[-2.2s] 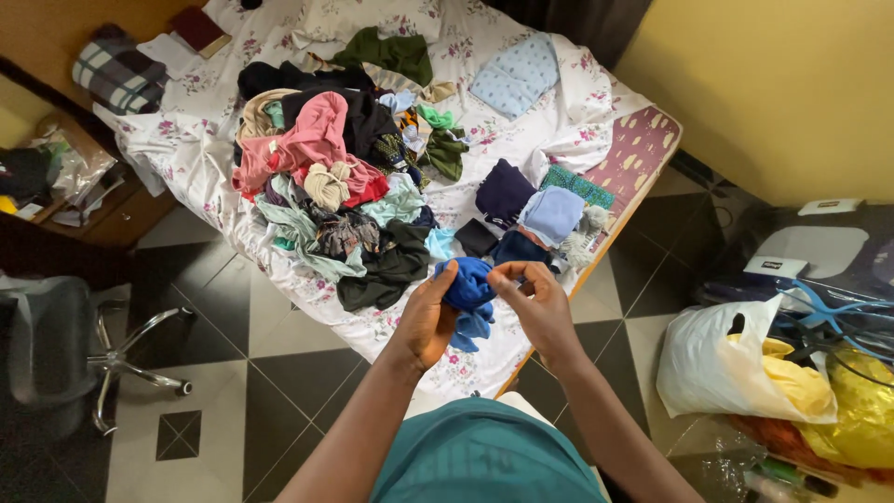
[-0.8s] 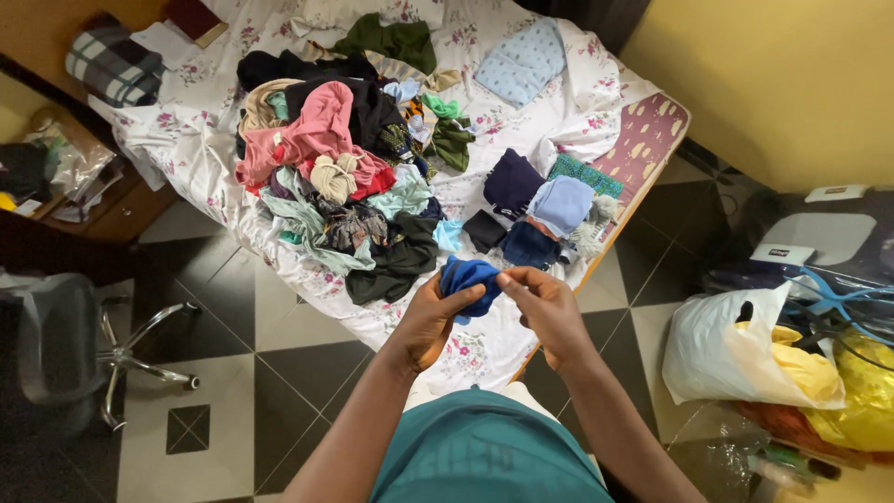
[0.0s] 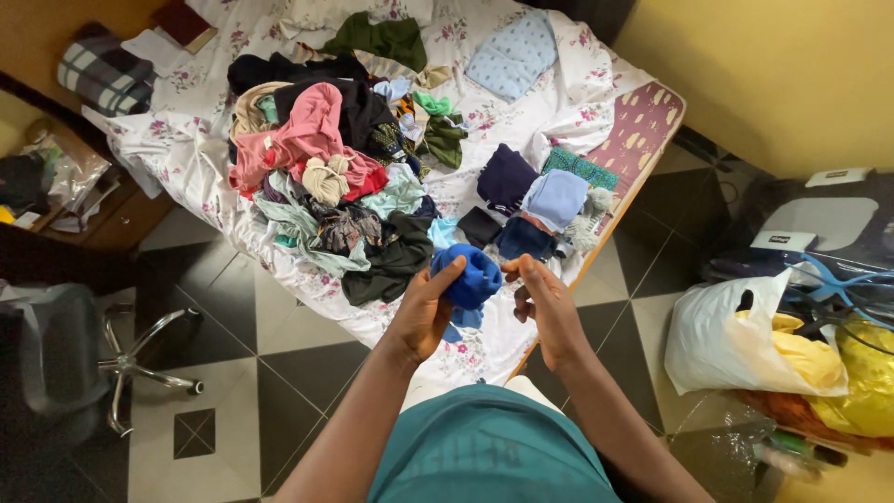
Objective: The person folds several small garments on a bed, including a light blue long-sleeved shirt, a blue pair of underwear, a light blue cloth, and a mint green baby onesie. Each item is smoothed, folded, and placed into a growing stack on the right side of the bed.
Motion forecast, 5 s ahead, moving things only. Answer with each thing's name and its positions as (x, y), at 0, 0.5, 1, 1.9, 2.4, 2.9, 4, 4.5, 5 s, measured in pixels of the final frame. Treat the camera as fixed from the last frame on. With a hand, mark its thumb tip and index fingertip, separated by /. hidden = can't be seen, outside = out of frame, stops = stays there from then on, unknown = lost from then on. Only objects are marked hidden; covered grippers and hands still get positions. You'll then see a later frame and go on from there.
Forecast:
blue star-patterned baby garment: (468, 277) (478, 276) (490, 260) (461, 258) (512, 274) (491, 272) (460, 277) (478, 277) (460, 267)
left hand: (456, 262)/(468, 261) (464, 259)/(474, 255) (407, 249)/(429, 255) (482, 251)/(420, 202) (486, 274)/(471, 259) (457, 253)/(468, 256) (442, 251)/(451, 267) (461, 255)/(466, 259) (433, 256)/(442, 253)
right hand: (525, 263)/(503, 271) (523, 264)/(507, 269) (572, 240)/(561, 244) (492, 268)/(490, 264) (521, 227)/(507, 229) (520, 246)/(539, 234) (500, 256)/(493, 265) (500, 260)/(501, 251) (502, 258)/(495, 261)

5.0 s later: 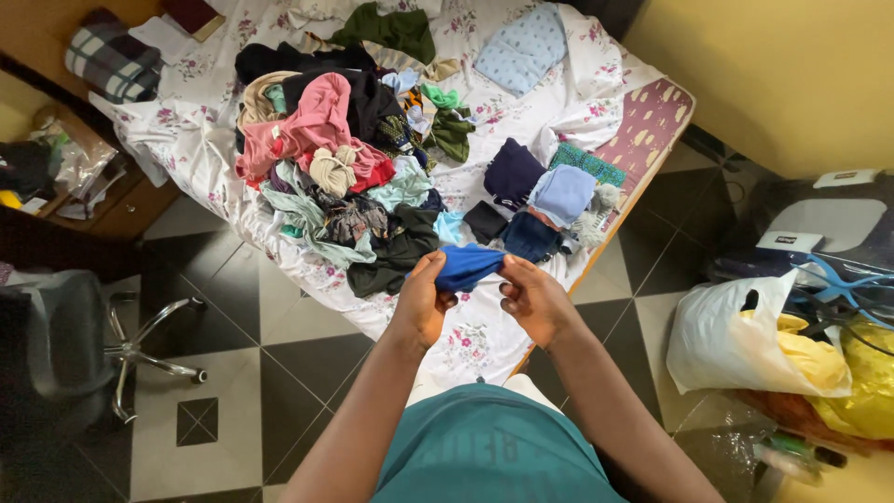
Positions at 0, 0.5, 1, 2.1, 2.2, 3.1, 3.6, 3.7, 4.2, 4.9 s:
blue star-patterned baby garment: (468, 267) (487, 271) (496, 275) (495, 274) (489, 278) (464, 267) (480, 282) (485, 284) (472, 286) (491, 283)
left hand: (441, 256)/(450, 253) (474, 270)/(465, 265) (490, 270)/(484, 263) (486, 276)/(477, 272) (478, 267)/(476, 266) (433, 251)/(444, 255) (461, 261)/(463, 264) (479, 275)/(476, 277) (452, 253)/(463, 259) (495, 285)/(483, 277)
right hand: (511, 258)/(503, 261) (502, 254)/(499, 259) (514, 276)/(505, 250) (516, 255)/(507, 268) (516, 259)/(508, 271) (495, 276)/(491, 276) (507, 264)/(500, 265) (507, 261)/(501, 259) (487, 282)/(488, 282) (515, 260)/(505, 266)

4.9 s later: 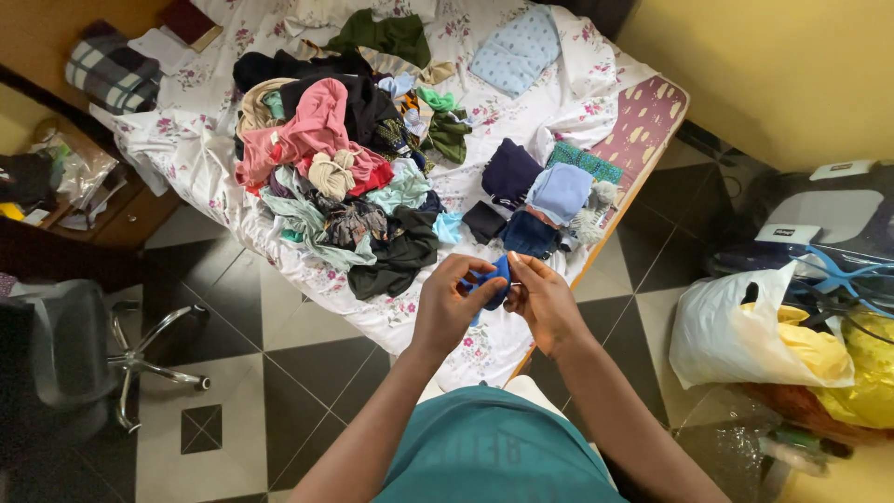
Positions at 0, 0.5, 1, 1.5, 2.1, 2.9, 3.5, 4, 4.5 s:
blue star-patterned baby garment: (494, 281) (481, 285) (487, 276) (484, 291) (487, 282) (476, 273) (504, 262) (505, 260) (491, 266)
left hand: (498, 283)/(486, 275) (464, 254)/(474, 267) (468, 261)/(473, 271) (476, 260)/(483, 264) (475, 284)/(473, 269) (477, 290)/(474, 251) (489, 254)/(506, 247) (471, 265)/(461, 239) (428, 252)/(430, 267)
right hand: (518, 258)/(507, 264) (513, 273)/(504, 276) (519, 262)/(514, 274) (514, 260)/(516, 257) (509, 271)/(504, 263) (504, 272)/(509, 254) (528, 285)/(549, 234) (495, 227)/(496, 223) (574, 244)/(580, 222)

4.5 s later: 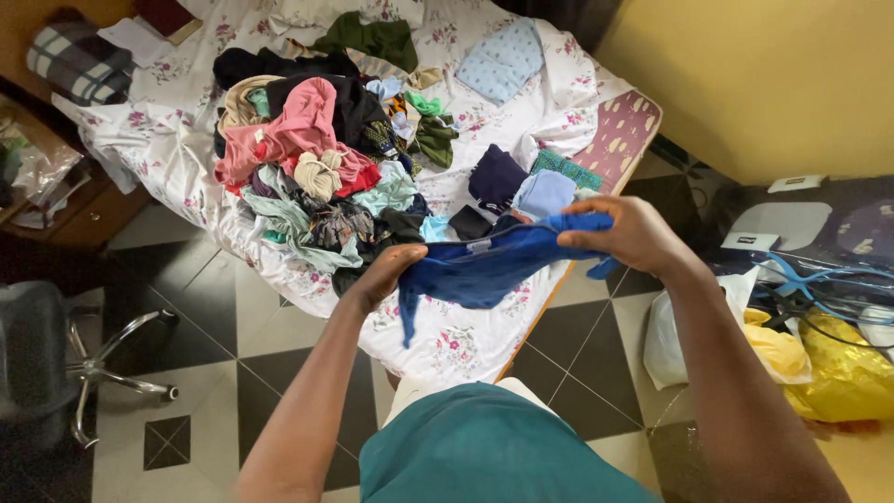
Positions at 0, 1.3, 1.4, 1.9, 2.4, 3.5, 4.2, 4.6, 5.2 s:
blue star-patterned baby garment: (486, 265) (487, 224) (485, 227) (486, 255) (482, 252) (479, 246) (454, 245) (473, 225) (551, 213)
left hand: (423, 252)/(425, 267) (413, 212)/(407, 213) (411, 209)/(404, 216) (402, 209)/(405, 228) (431, 217)/(437, 236) (467, 231)/(477, 239) (446, 222)/(445, 222) (449, 237)/(446, 206) (451, 219)/(459, 210)
right hand: (568, 244)/(573, 223) (586, 194)/(574, 193) (577, 209)/(572, 198) (588, 228)/(566, 229) (534, 229)/(531, 229) (501, 263)/(523, 229) (504, 220)/(497, 188) (493, 214)/(482, 185) (610, 187)/(583, 177)

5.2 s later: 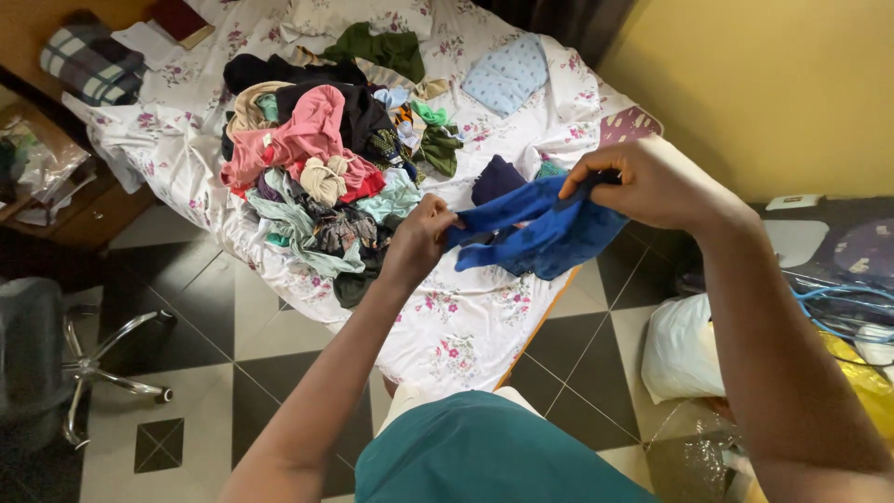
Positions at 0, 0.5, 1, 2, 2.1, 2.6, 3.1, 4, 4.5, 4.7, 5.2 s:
blue star-patterned baby garment: (545, 228) (558, 225) (588, 236) (517, 230) (517, 232) (480, 244) (496, 245) (435, 294) (435, 273) (436, 286) (440, 293)
left hand: (450, 234)/(457, 225) (475, 244)/(472, 225) (536, 301)/(519, 261) (405, 233)/(414, 226) (396, 228)/(407, 218) (361, 227)/(367, 202) (342, 204)/(347, 174) (327, 279)/(335, 262) (371, 247)/(373, 235) (422, 308)/(429, 297) (449, 326)/(444, 321)
right hand: (599, 202)/(574, 193) (610, 192)/(587, 184) (626, 184)/(622, 189) (597, 218)/(598, 206) (589, 213)/(593, 190) (563, 236)/(549, 231) (606, 215)/(525, 241) (478, 302)/(477, 290) (455, 263)/(459, 254) (461, 266)/(461, 260) (457, 264)/(452, 259)

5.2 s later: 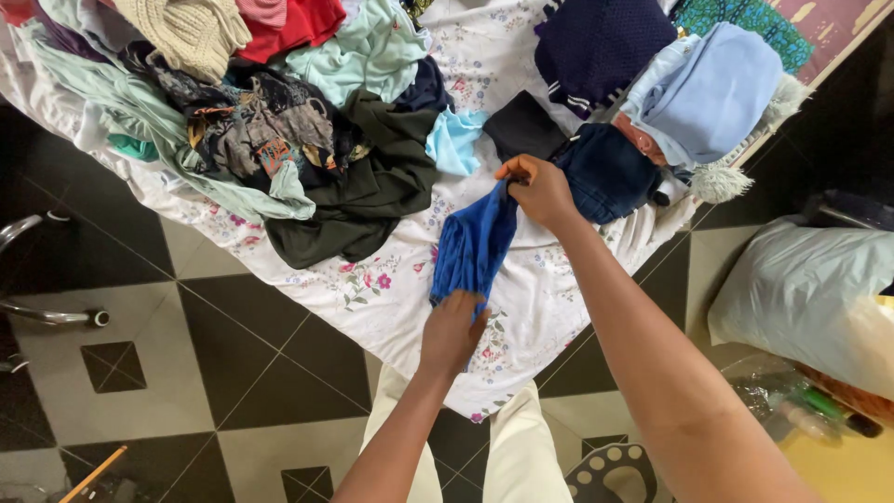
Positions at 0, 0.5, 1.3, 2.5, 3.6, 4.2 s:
blue star-patterned baby garment: (475, 245) (468, 239) (462, 269) (453, 316) (749, 76) (735, 49)
left hand: (489, 313)/(480, 298) (496, 229)/(478, 200) (415, 310)/(451, 310) (446, 326)/(414, 301) (733, 126)/(706, 91) (629, 191)/(617, 149)
right hand: (510, 186)/(500, 174) (511, 185)/(501, 174) (495, 225)/(484, 195) (479, 318)/(498, 300) (776, 84)/(782, 73) (688, 61)/(736, 15)

